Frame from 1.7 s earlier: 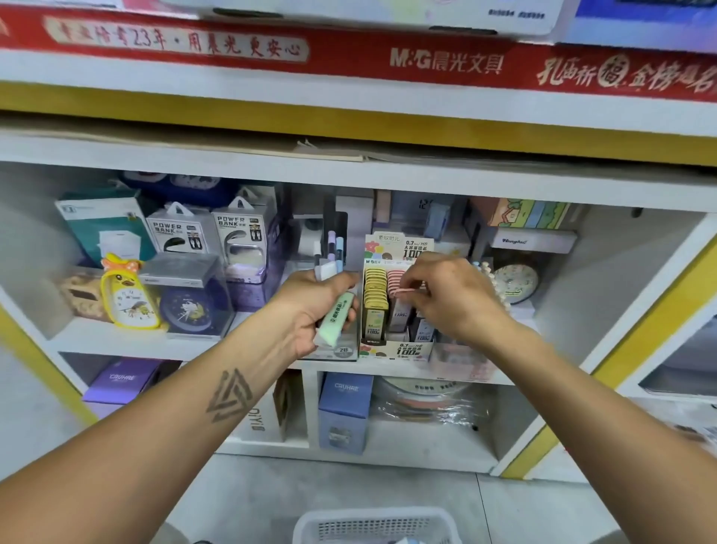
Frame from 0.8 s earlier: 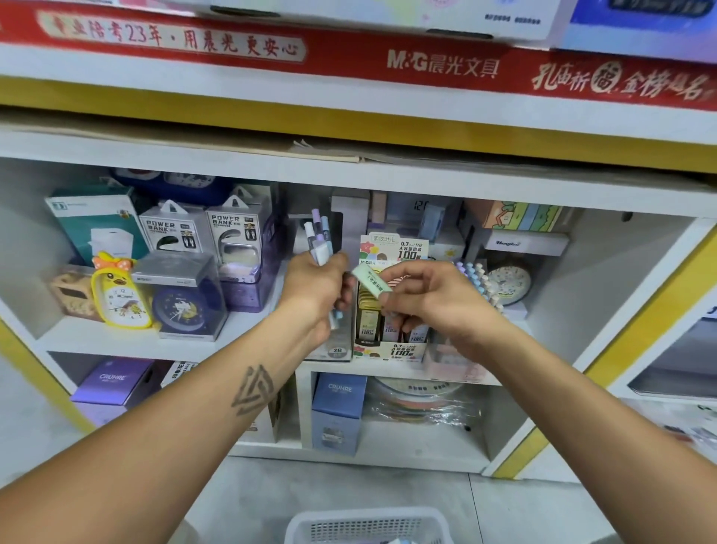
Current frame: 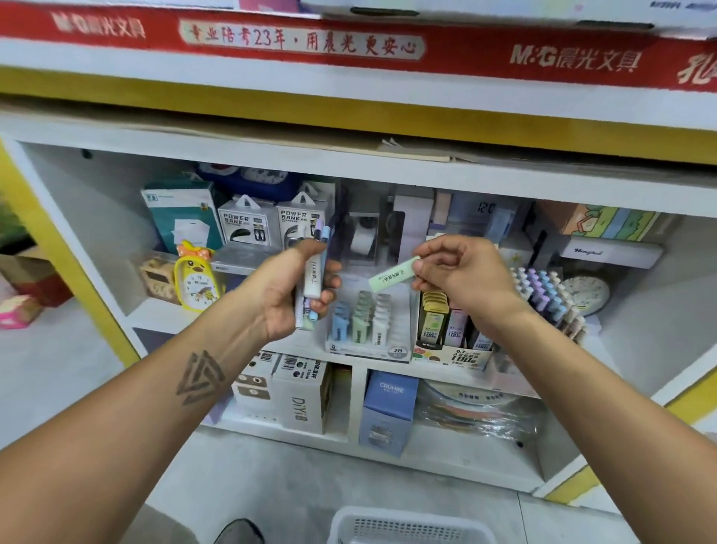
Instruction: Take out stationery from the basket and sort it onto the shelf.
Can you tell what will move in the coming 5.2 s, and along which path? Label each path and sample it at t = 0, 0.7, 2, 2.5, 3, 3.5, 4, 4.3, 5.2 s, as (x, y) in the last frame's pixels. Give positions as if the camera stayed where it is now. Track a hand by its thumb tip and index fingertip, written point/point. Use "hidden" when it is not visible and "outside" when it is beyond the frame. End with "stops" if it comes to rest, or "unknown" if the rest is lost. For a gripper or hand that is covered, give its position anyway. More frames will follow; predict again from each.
green eraser: (393, 275) (366, 288) hidden hidden hidden hidden hidden hidden hidden
white eraser: (314, 276) (311, 294) (389, 265) (386, 291) (386, 295) hidden hidden hidden hidden
blue mechanical pencil: (322, 275) (306, 279) (326, 291) (331, 293) (339, 296) (403, 296) (564, 308) (571, 333) (558, 341)
purple mechanical pencil: (316, 247) (298, 289) (320, 287) (322, 289) (331, 290) (396, 285) (461, 310) (497, 319) (517, 310)
gray mechanical pencil: (300, 298) (286, 302) (309, 298) (311, 297) (317, 301) (378, 297) (435, 330) (475, 330) (480, 333)
green eraser: hidden (288, 339) (317, 334) (311, 339) (314, 341) (373, 338) (429, 354) (461, 357) (463, 358)
left hand: (329, 252)/(338, 273) (314, 274)/(326, 287) (335, 283)/(348, 287) (342, 289)/(347, 289) (346, 290)/(359, 292) (415, 287)/(423, 289) (478, 306)/(484, 314) (515, 321)/(513, 320) (522, 321)/(532, 328)
right hand: (414, 268)/(414, 259) (371, 281)/(368, 281) (401, 250)/(401, 249) (384, 281)/(382, 279) (394, 287)/(386, 281) (427, 250)/(419, 253) (596, 258)/(607, 251) (574, 314)/(586, 310) (566, 326)/(568, 330)

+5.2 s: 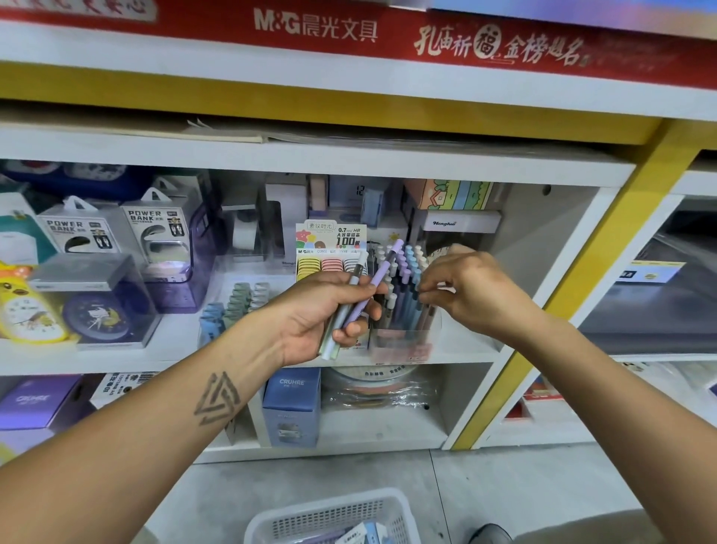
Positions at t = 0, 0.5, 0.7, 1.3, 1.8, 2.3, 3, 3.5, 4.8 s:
purple mechanical pencil: (373, 285) (410, 281) (413, 285) (402, 299) hidden hidden hidden hidden hidden
gray mechanical pencil: (342, 313) (340, 317) (337, 314) (356, 315) (372, 304) (401, 293) (389, 300) hidden hidden
green eraser: (327, 340) (327, 339) (328, 321) (333, 333) (340, 330) (336, 316) (351, 313) (313, 291) (245, 286)
left hand: (376, 296)/(389, 300) (379, 290)/(389, 303) (354, 291)/(366, 292) (367, 303)/(375, 297) (369, 292)/(383, 294) (339, 294)/(366, 297) (356, 297)/(359, 286) (312, 292)/(319, 268) (190, 344)/(229, 308)
right hand: (422, 293)/(424, 296) (443, 233)/(442, 227) (429, 246)/(430, 238) (400, 284)/(404, 282) (402, 256)/(401, 248) (408, 259)/(411, 253) (399, 269)/(401, 270) (326, 253)/(326, 246) (250, 271)/(243, 270)

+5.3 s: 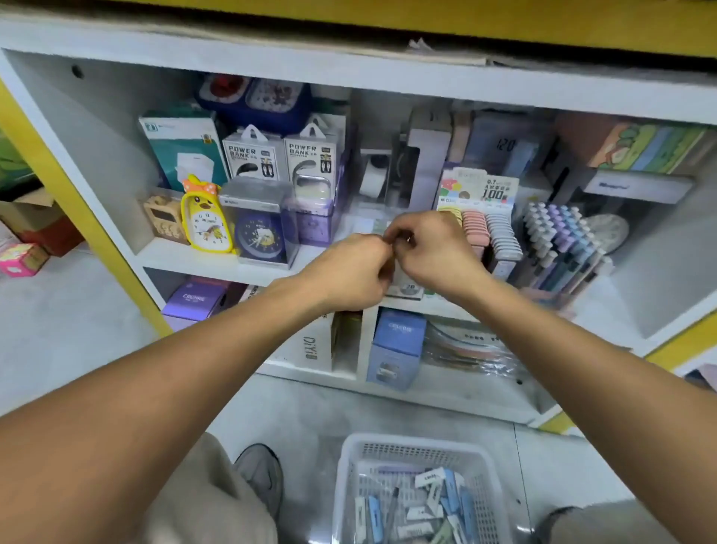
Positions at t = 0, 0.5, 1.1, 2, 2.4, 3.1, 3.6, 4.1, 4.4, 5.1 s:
green eraser: hidden hidden hidden hidden hidden hidden (437, 475) (459, 444) (477, 379) (435, 236)
green eraser: hidden hidden hidden hidden hidden hidden hidden (449, 488) (457, 416) (387, 253)
white eraser: hidden hidden hidden hidden hidden hidden (427, 510) (437, 476) (448, 403) (380, 242)
purple mechanical pencil: hidden hidden hidden hidden hidden (408, 499) (403, 486) (425, 451) (432, 382) (357, 232)
yellow pencil lead case: hidden hidden hidden hidden hidden hidden (407, 501) (422, 467) (428, 399) (350, 263)
left hand: (374, 277)/(386, 275) (405, 451)/(402, 453) (400, 529)/(395, 523) (389, 536)/(393, 511) (385, 534)/(394, 517) (404, 516)/(396, 521) (431, 484)/(433, 495) (458, 453)/(453, 463) (470, 388)/(463, 395) (391, 227)/(387, 237)
right hand: (402, 243)/(382, 244) (455, 476)/(447, 471) (462, 521)/(463, 500) outside/(435, 520) outside/(435, 515) (435, 521)/(443, 513) (430, 500)/(429, 498) (452, 473)/(457, 465) (467, 413)/(470, 404) (453, 231)/(451, 222)

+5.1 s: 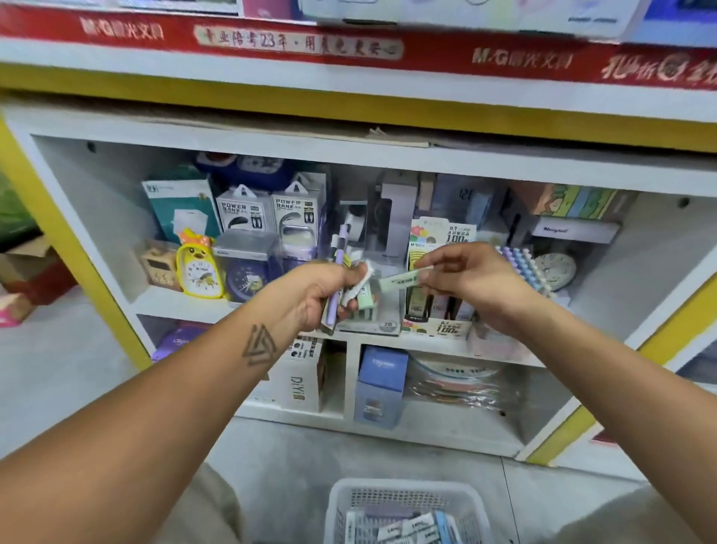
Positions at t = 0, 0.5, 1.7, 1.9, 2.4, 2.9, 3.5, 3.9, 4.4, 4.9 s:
green eraser: (404, 279) (372, 255) (362, 260) (361, 260) (360, 266) hidden hidden hidden hidden hidden
green eraser: (364, 295) (327, 282) (323, 282) (323, 281) (323, 282) (329, 275) (347, 237) (355, 260) (353, 256) hidden
white eraser: (357, 285) (325, 277) (323, 277) (323, 276) (323, 275) (329, 266) (329, 265) (327, 266) (333, 262) (345, 259)
white eraser: (355, 257) (320, 252) (318, 251) (318, 250) (318, 250) (322, 243) (322, 243) (320, 245) (324, 245) (329, 243)
purple mechanical pencil: (337, 277) (305, 272) (304, 271) (304, 270) (303, 270) (306, 266) (307, 266) (305, 266) (305, 263) (311, 261)
yellow pencil lead case: (332, 305) (305, 291) (304, 291) (304, 290) (303, 290) (310, 282) (310, 282) (309, 283) (310, 280) (316, 278)
left hand: (366, 272)/(364, 281) (333, 266)/(332, 273) (331, 263)/(330, 272) (330, 263)/(329, 273) (330, 262)/(330, 273) (332, 255)/(337, 264) (331, 254)/(335, 260) (329, 255)/(329, 259) (332, 262)/(338, 264) (338, 260)/(342, 265)
right hand: (419, 275)/(417, 267) (381, 245)/(377, 237) (366, 251)/(362, 248) (364, 250)/(361, 246) (366, 254)/(351, 251) (336, 270)/(336, 254) (365, 235)/(364, 232) (368, 254)/(363, 248) (361, 243)/(349, 237) (359, 257)/(353, 243)

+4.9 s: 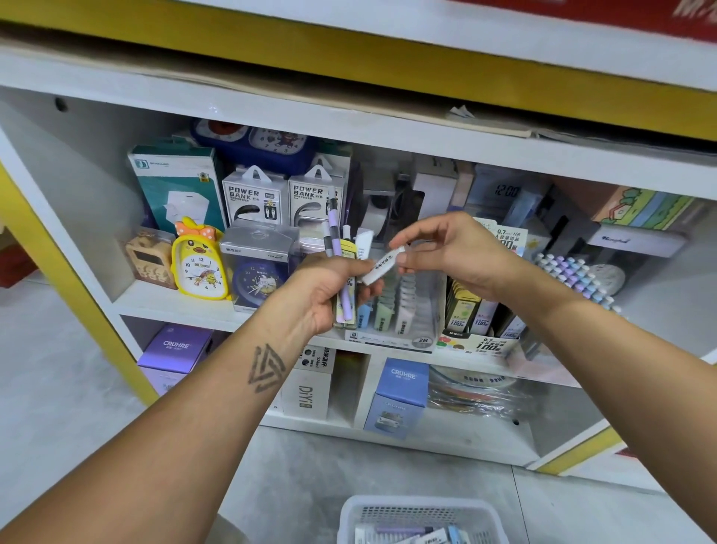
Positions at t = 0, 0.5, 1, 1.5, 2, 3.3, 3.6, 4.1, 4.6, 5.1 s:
white eraser: (383, 266) (407, 252) (409, 274) (407, 279) hidden hidden hidden hidden hidden hidden
white eraser: (363, 245) (357, 247) (370, 255) (375, 258) (381, 258) (426, 315) (425, 322) hidden hidden hidden
gray mechanical pencil: hidden (342, 236) (352, 220) (358, 221) (346, 215) (375, 234) (381, 241) (416, 260) (528, 280) (620, 299)
gray mechanical pencil: hidden hidden hidden hidden hidden (383, 236) (387, 250) (421, 271) (433, 274) (524, 314)
purple mechanical pencil: (341, 265) (337, 265) (345, 270) (349, 270) (342, 267) (359, 275) (363, 278) (379, 292) (402, 276) (501, 284)
yellow pencil lead case: (346, 286) (341, 286) (350, 290) (351, 290) (345, 288) (359, 299) (363, 301) (377, 314) (407, 298) (507, 308)
left hand: (375, 267)/(375, 270) (367, 266)/(367, 266) (378, 273)/(378, 272) (377, 279)/(370, 275) (373, 276)/(370, 275) (389, 287)/(382, 283) (395, 290)/(392, 285) (413, 308)/(419, 307) (446, 285)/(459, 294) (544, 299)/(550, 300)
right hand: (402, 265)/(394, 247) (425, 242)/(423, 238) (420, 263)/(409, 257) (417, 266)/(402, 262) (410, 253)/(388, 237) (437, 292)/(429, 297) (429, 304)/(426, 307) (438, 229)/(437, 225) (558, 229)/(560, 228) (645, 260)/(652, 254)

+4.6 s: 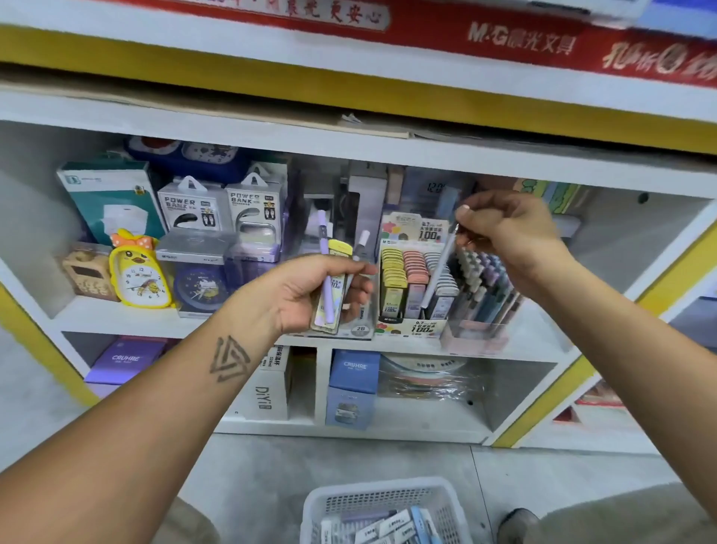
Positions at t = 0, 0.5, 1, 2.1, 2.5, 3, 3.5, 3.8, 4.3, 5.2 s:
gray mechanical pencil: (440, 264) (515, 273) (491, 299) hidden hidden hidden hidden hidden hidden hidden
gray mechanical pencil: (354, 264) (437, 293) (449, 296) (509, 278) (485, 299) hidden hidden hidden hidden hidden
purple mechanical pencil: (326, 268) (415, 269) (427, 273) (425, 278) (421, 276) (451, 292) (512, 281) (503, 297) hidden hidden
yellow pencil lead case: (332, 287) (422, 289) (433, 294) (425, 298) (429, 297) (447, 310) (451, 304) (448, 300) (455, 301) (408, 289)
gray mechanical pencil: hidden hidden hidden hidden hidden hidden (443, 300) (438, 292) (439, 294) (356, 267)
left hand: (366, 273)/(379, 280) (453, 278)/(457, 279) (461, 282)/(467, 288) (455, 283)/(457, 285) (449, 291)/(454, 285) (485, 315)/(473, 305) (482, 276)/(476, 296) (460, 286)/(472, 295) (470, 291)/(481, 291) (364, 254)/(381, 260)
right hand: (459, 217)/(461, 215) (530, 238)/(535, 232) (499, 277)/(504, 276) (531, 239)/(533, 228) (496, 280)/(500, 276) (492, 244)/(484, 241) (540, 234)/(537, 226) (505, 272)/(515, 271) (488, 259)/(487, 264) (414, 266)/(416, 262)

